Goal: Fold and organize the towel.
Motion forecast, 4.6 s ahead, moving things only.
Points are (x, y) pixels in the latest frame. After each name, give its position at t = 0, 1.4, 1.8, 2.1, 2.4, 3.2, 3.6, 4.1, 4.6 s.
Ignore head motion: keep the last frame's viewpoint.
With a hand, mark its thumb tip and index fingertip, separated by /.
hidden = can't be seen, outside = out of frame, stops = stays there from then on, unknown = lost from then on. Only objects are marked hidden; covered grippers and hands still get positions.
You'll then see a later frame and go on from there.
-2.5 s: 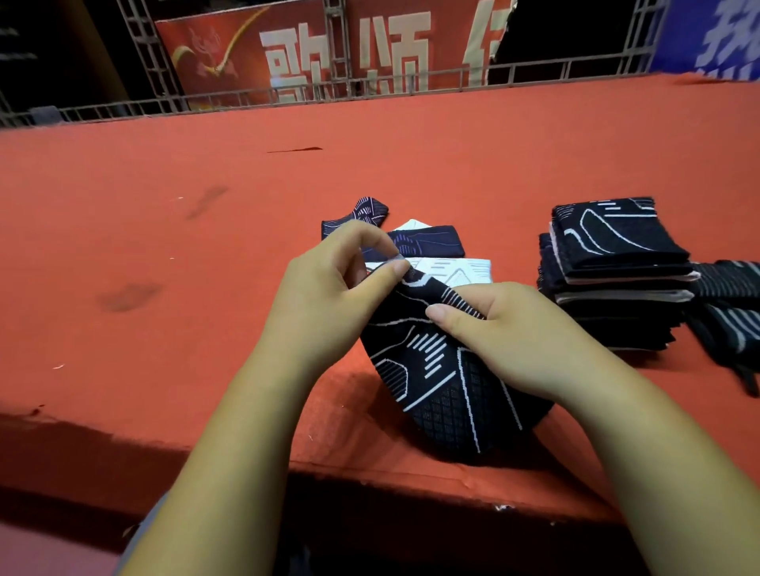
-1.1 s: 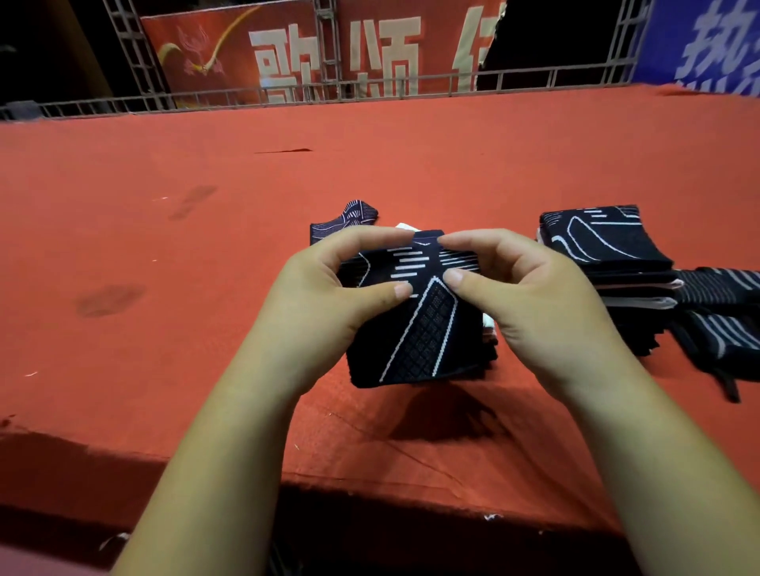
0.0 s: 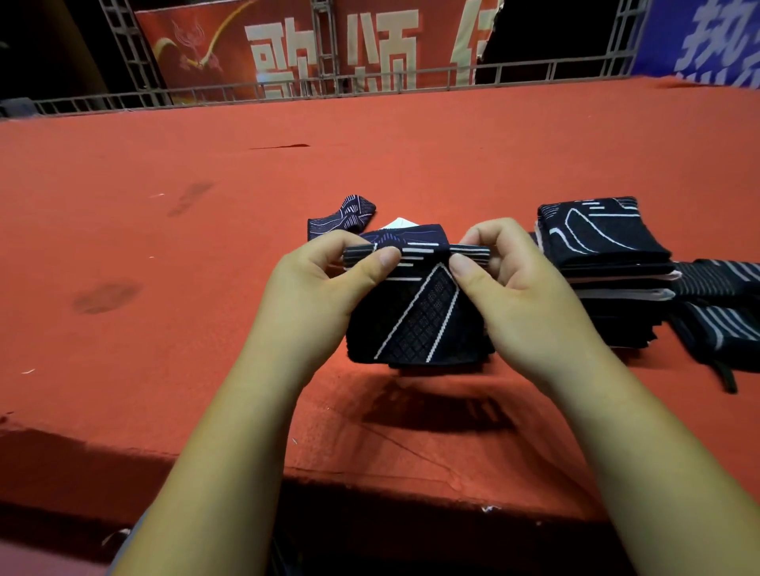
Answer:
black sleeve with white lines: (416, 304) (438, 267) (434, 286) (435, 287) (434, 279) stops
navy sleeve with purple lines: (406, 235) (406, 235) (406, 235) (406, 235) (406, 235) (411, 231) (402, 221) (375, 162) (440, 279)
left hand: (388, 255)/(379, 268) (401, 259)/(388, 232) (400, 281)/(402, 283) (399, 289)/(404, 291) (364, 272)/(381, 279) (369, 278)/(387, 260) (364, 226)/(371, 218) (344, 167)/(345, 187) (385, 219)/(385, 253)
right hand: (454, 257)/(456, 256) (476, 272)/(464, 257) (474, 292)/(457, 278) (472, 293)/(454, 282) (460, 283)/(449, 270) (456, 278)/(446, 262) (455, 278)/(445, 264) (430, 266)/(447, 216) (470, 240)/(434, 264)

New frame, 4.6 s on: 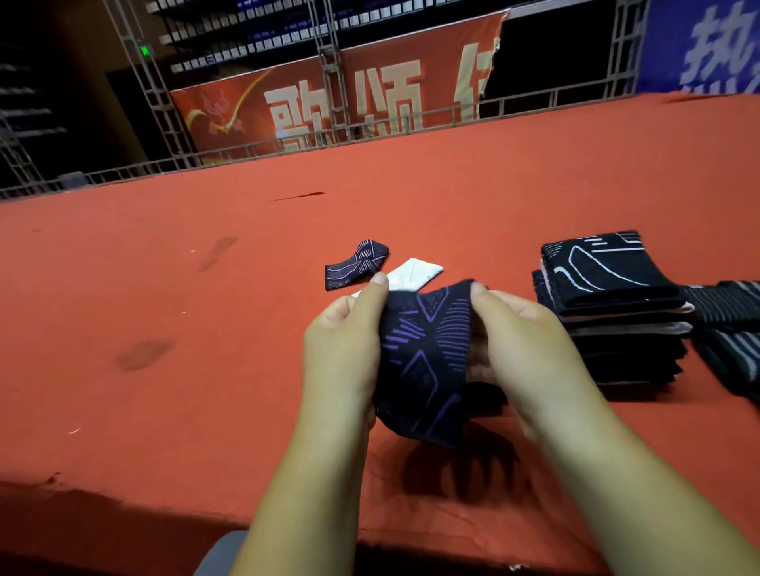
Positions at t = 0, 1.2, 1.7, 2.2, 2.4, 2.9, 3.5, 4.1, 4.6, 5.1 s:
navy sleeve with purple lines: (424, 356) (436, 331) (437, 344) (448, 314) (439, 295) (443, 321) (435, 317) (435, 317) (435, 317) hidden
white sleeve with grey lines: (410, 276) (410, 276) (410, 276) (410, 276) (410, 276) (410, 276) (410, 276) (392, 291) (362, 355) (430, 377)
left hand: (388, 278)/(390, 309) (417, 310)/(416, 287) (399, 288)/(404, 297) (419, 314)/(401, 295) (406, 294)/(397, 275) (417, 329)/(415, 322) (386, 332)/(383, 320) (366, 307)/(372, 306) (350, 269)/(383, 245) (370, 276)/(373, 262)
right hand: (470, 291)/(437, 316) (459, 306)/(450, 288) (454, 295)/(460, 283) (479, 291)/(494, 272) (461, 307)/(470, 266) (470, 329)/(464, 318) (453, 326)/(456, 307) (446, 332)/(448, 312) (417, 357)/(415, 281) (448, 314)/(438, 269)

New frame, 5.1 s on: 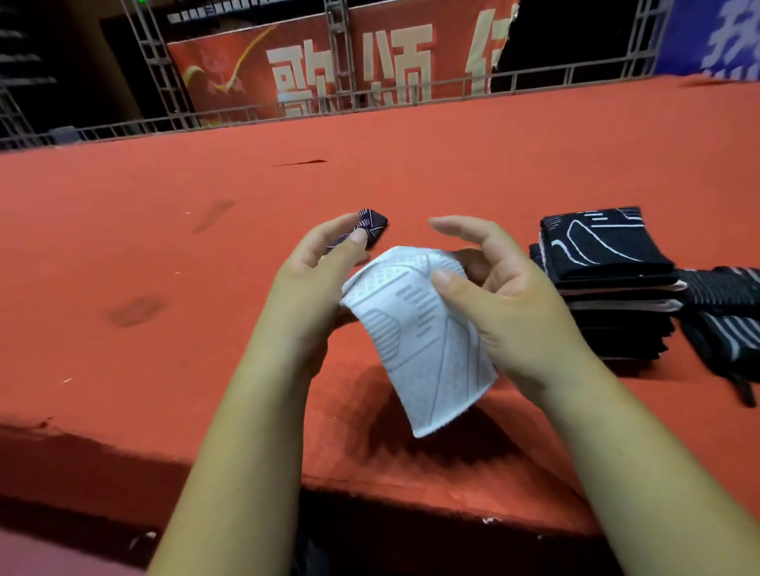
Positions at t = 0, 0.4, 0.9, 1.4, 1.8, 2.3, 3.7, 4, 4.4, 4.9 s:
white sleeve with grey lines: (418, 333) (428, 303) (417, 303) (413, 311) (419, 312) (424, 298) (436, 280) (439, 281) (435, 274) (435, 274)
left hand: (365, 235)/(369, 221) (410, 270)/(403, 236) (397, 283)/(406, 253) (386, 273)/(403, 259) (404, 249)/(396, 258) (404, 269)/(405, 268) (402, 291)/(417, 273) (408, 297)/(421, 277) (383, 284)/(382, 273) (285, 319)/(296, 314)
right hand: (440, 276)/(434, 230) (462, 259)/(461, 224) (445, 281)/(435, 247) (447, 271)/(438, 266) (455, 258)/(448, 258) (432, 274)/(457, 257) (457, 299)/(460, 282) (455, 305)/(460, 292) (437, 298)/(431, 294) (317, 322)/(325, 312)

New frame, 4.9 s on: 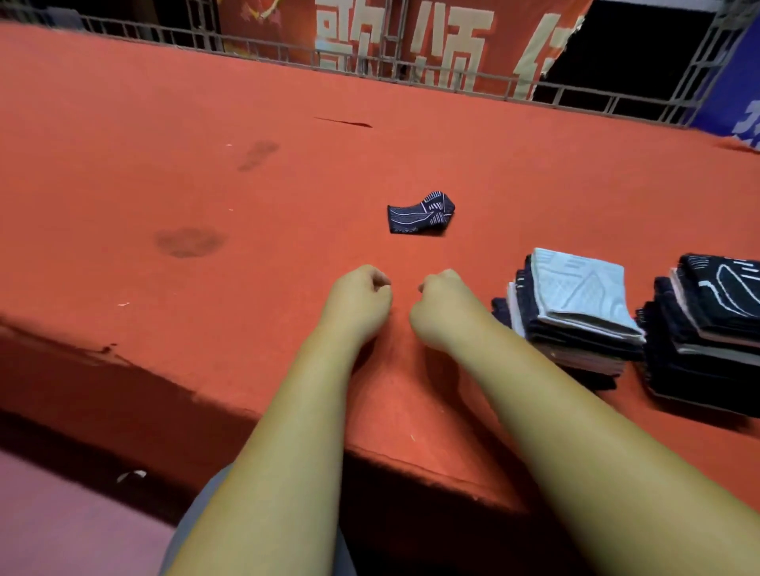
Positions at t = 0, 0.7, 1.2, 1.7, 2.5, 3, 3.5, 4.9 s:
black sleeve with pink lines: (422, 214) (419, 215) (410, 222) (392, 262) (541, 355) (563, 377) (564, 384) (572, 372)
left hand: (382, 293)/(392, 290) (341, 290)/(344, 287) (350, 292)/(347, 286) (385, 300)/(369, 270) (635, 244)/(619, 217) (637, 371)/(647, 315) (625, 372)/(624, 327) (611, 384)/(607, 356)
right hand: (422, 305)/(421, 295) (392, 247)/(392, 235) (393, 261)/(387, 245) (455, 267)/(436, 219) (729, 314)/(720, 285) (702, 374)/(717, 314) (675, 383)/(682, 328) (659, 384)/(636, 368)

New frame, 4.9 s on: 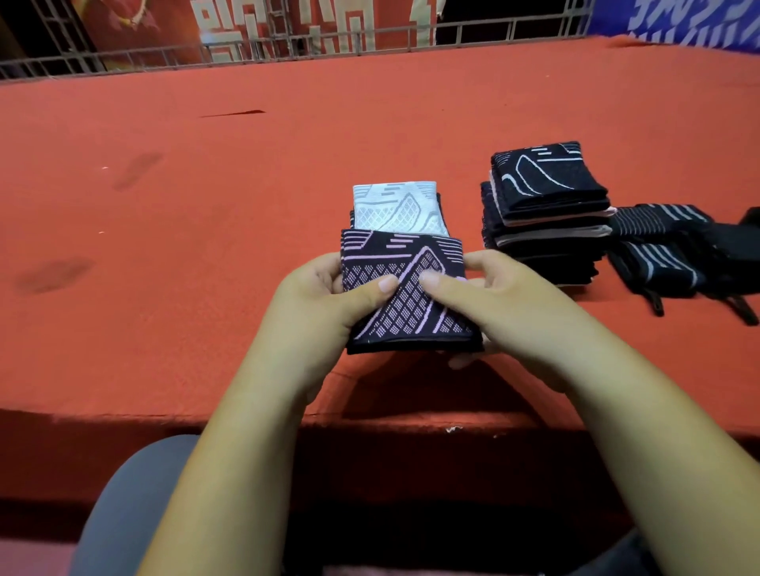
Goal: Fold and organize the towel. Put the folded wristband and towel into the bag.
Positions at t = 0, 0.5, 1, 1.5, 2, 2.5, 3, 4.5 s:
black sleeve with pink lines: (406, 291) (406, 234) (392, 205) (393, 212) (394, 209) (382, 212) stops
left hand: (390, 289)/(392, 265) (366, 241)/(328, 202) (364, 208)/(366, 186) (360, 220)/(375, 218) (364, 217)/(370, 210) (623, 209)/(651, 206) outside (606, 145)/(608, 119)
right hand: (421, 276)/(433, 269) (451, 238)/(466, 196) (441, 207)/(436, 183) (442, 216)/(431, 228) (453, 221)/(436, 208) (692, 211)/(657, 212) outside (711, 212)/(680, 206)

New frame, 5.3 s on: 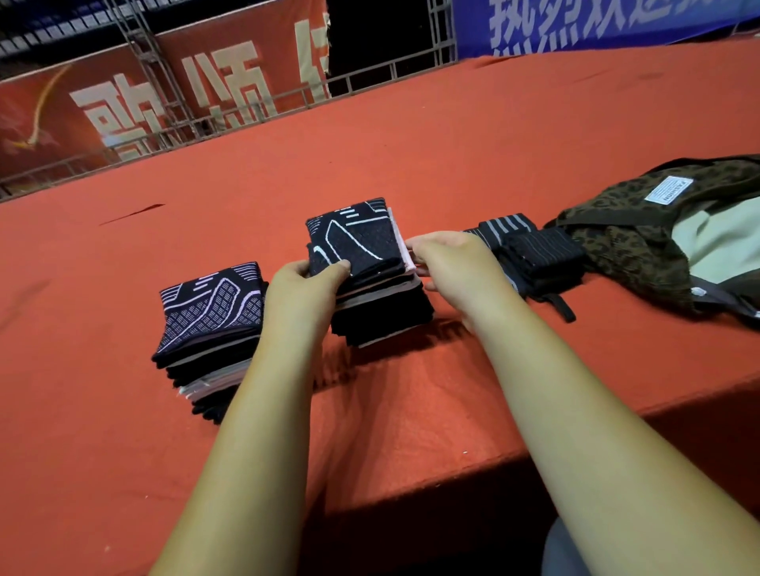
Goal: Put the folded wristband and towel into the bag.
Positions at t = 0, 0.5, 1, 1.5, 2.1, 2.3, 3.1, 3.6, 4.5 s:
bundle of folded sleeves with black-and-white top: (357, 247) (359, 257) (389, 241) (541, 254) (639, 246) (736, 225) (734, 173) (645, 176) (669, 207)
leopard-print tote bag: (671, 232) (671, 232) (671, 232) (671, 232) (671, 232) (671, 232) (654, 257) (683, 223) (711, 221)
left hand: (345, 267)/(344, 268) (357, 288)/(346, 269) (378, 282)/(346, 213) (523, 192)/(513, 202) (617, 193)/(634, 187) (650, 182)/(661, 195) (636, 132)/(643, 135) (653, 103)/(672, 95) (627, 177)/(604, 171)
right hand: (417, 253)/(416, 261) (385, 257)/(396, 243) (426, 233)/(416, 223) (565, 224)/(538, 238) (671, 204)/(640, 225) outside/(747, 200) outside (643, 179)/(647, 183) (734, 207)/(685, 189)

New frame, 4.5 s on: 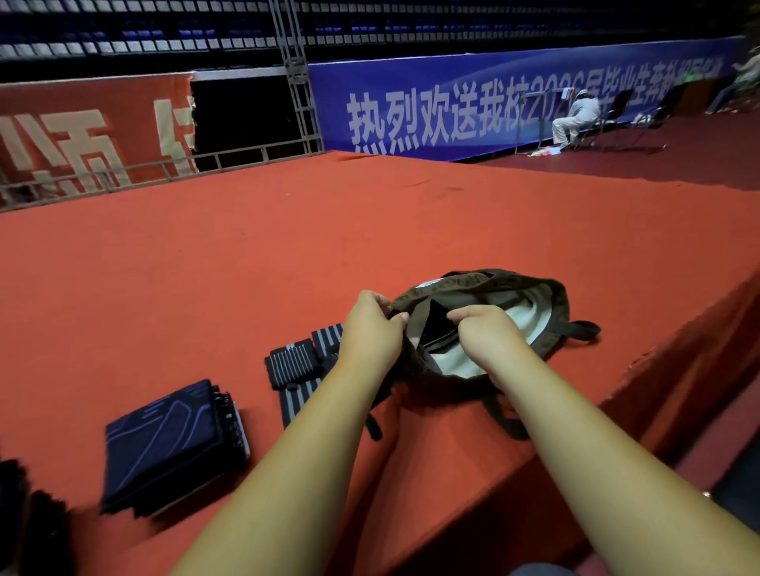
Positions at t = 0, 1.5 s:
leopard-print tote bag: (481, 327) (438, 350)
left hand: (403, 311)/(387, 304) (157, 431)/(167, 440)
right hand: (473, 335)/(446, 316) (189, 427)/(213, 427)

